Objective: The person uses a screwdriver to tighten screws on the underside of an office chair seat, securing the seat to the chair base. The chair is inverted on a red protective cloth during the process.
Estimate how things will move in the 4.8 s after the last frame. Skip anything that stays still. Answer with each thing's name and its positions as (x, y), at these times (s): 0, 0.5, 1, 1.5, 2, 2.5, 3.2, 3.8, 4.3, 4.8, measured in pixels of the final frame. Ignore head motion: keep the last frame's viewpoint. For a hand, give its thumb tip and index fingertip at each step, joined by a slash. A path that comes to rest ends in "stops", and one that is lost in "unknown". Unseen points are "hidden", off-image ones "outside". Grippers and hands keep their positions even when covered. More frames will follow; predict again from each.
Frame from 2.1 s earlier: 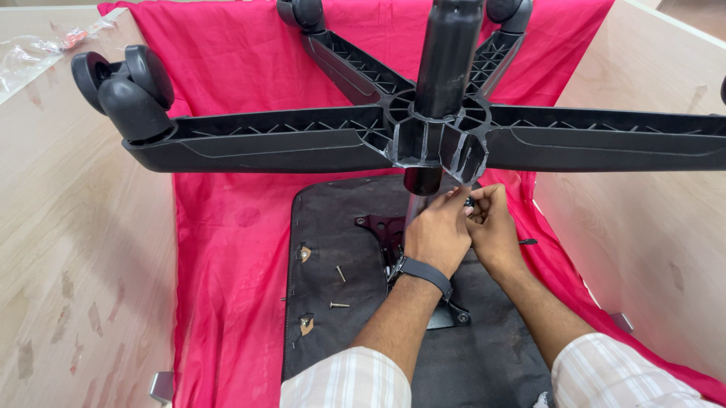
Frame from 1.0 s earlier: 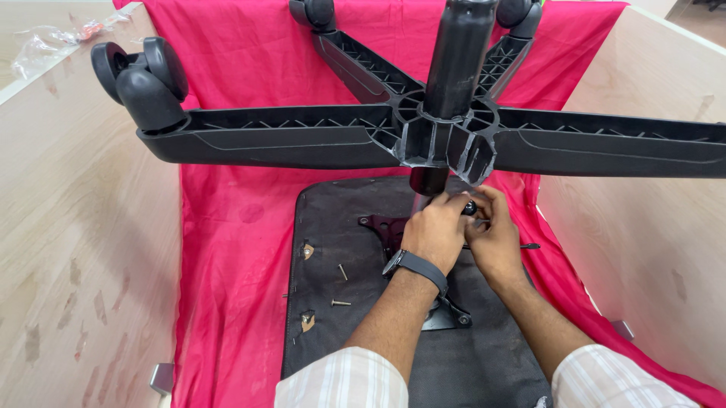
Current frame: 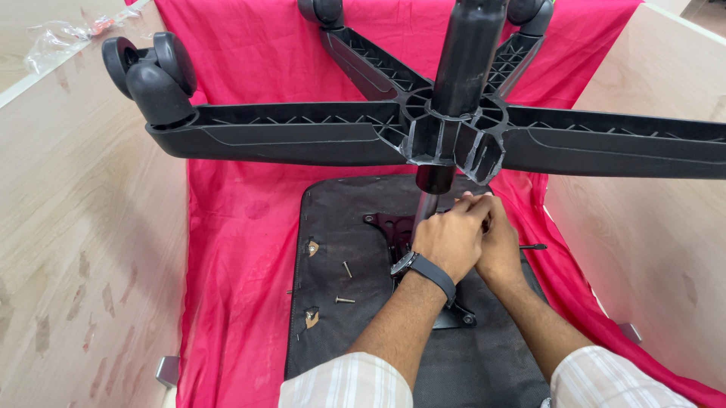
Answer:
black-handled screwdriver: hidden hidden (465, 232) (455, 222) (433, 240) (380, 265) (306, 258) (306, 254) stops
left hand: (480, 227)/(485, 201) (484, 221)/(470, 202) (480, 235)/(448, 229) (475, 250)/(451, 261) (437, 269)/(428, 291) (343, 281)/(346, 273) (269, 285)/(283, 286) (293, 279)/(276, 281) (324, 269)/(313, 249) (349, 276)/(349, 255)
right hand: (463, 217)/(474, 203) (470, 218)/(471, 204) (471, 232)/(469, 214) (456, 208)/(448, 214) (448, 212)/(437, 218) (434, 223)/(435, 216) (428, 217)/(435, 220) (433, 213)/(440, 223) (442, 211)/(438, 217) (436, 215)/(436, 212)

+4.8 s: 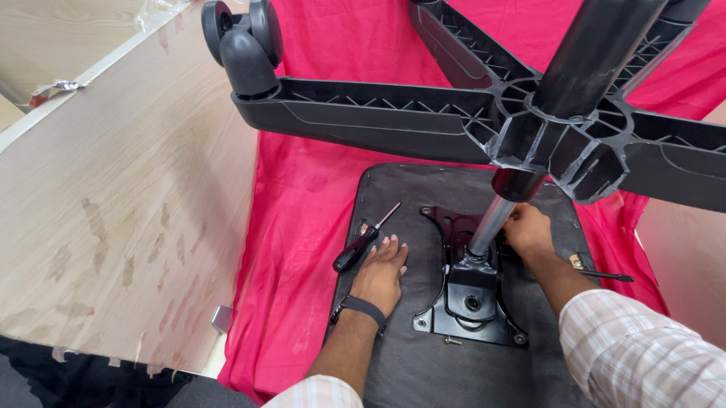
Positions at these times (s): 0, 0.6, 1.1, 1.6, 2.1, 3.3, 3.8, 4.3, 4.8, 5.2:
metal screw: hidden hidden hidden hidden (421, 309) hidden (450, 354) stops
left hand: (402, 267)/(404, 245) (400, 290)/(398, 266) (421, 314)/(406, 283) (433, 335)/(418, 298) (455, 364)/(446, 316) (496, 386)/(487, 328) outside outside/(570, 382) (447, 320)/(420, 276) (430, 317)/(412, 266)
right hand: (504, 217)/(504, 213) (506, 210)/(513, 215) (514, 288)/(511, 274) (519, 331)/(514, 314) (464, 359)/(450, 342) (543, 329)/(541, 308) (559, 317)/(557, 300) (565, 320)/(564, 297) (505, 343)/(502, 305) (438, 387)/(434, 322)

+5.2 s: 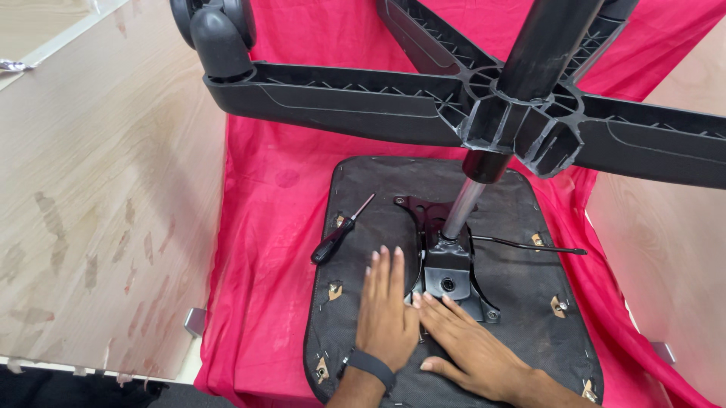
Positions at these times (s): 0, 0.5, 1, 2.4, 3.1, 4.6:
black-handled screwdriver: (343, 229) (352, 230) (360, 237) (364, 208) (348, 196) (347, 190)
left hand: (411, 299)/(393, 251) (353, 262)/(338, 233) (375, 247)/(371, 235) (354, 226)/(346, 203) (351, 206)/(346, 190) (352, 203)/(345, 186)
right hand: (421, 365)/(415, 304) (428, 351)/(416, 339) (422, 321)/(411, 290) (358, 215)/(363, 193) (339, 201)/(344, 161) (344, 198)/(342, 176)

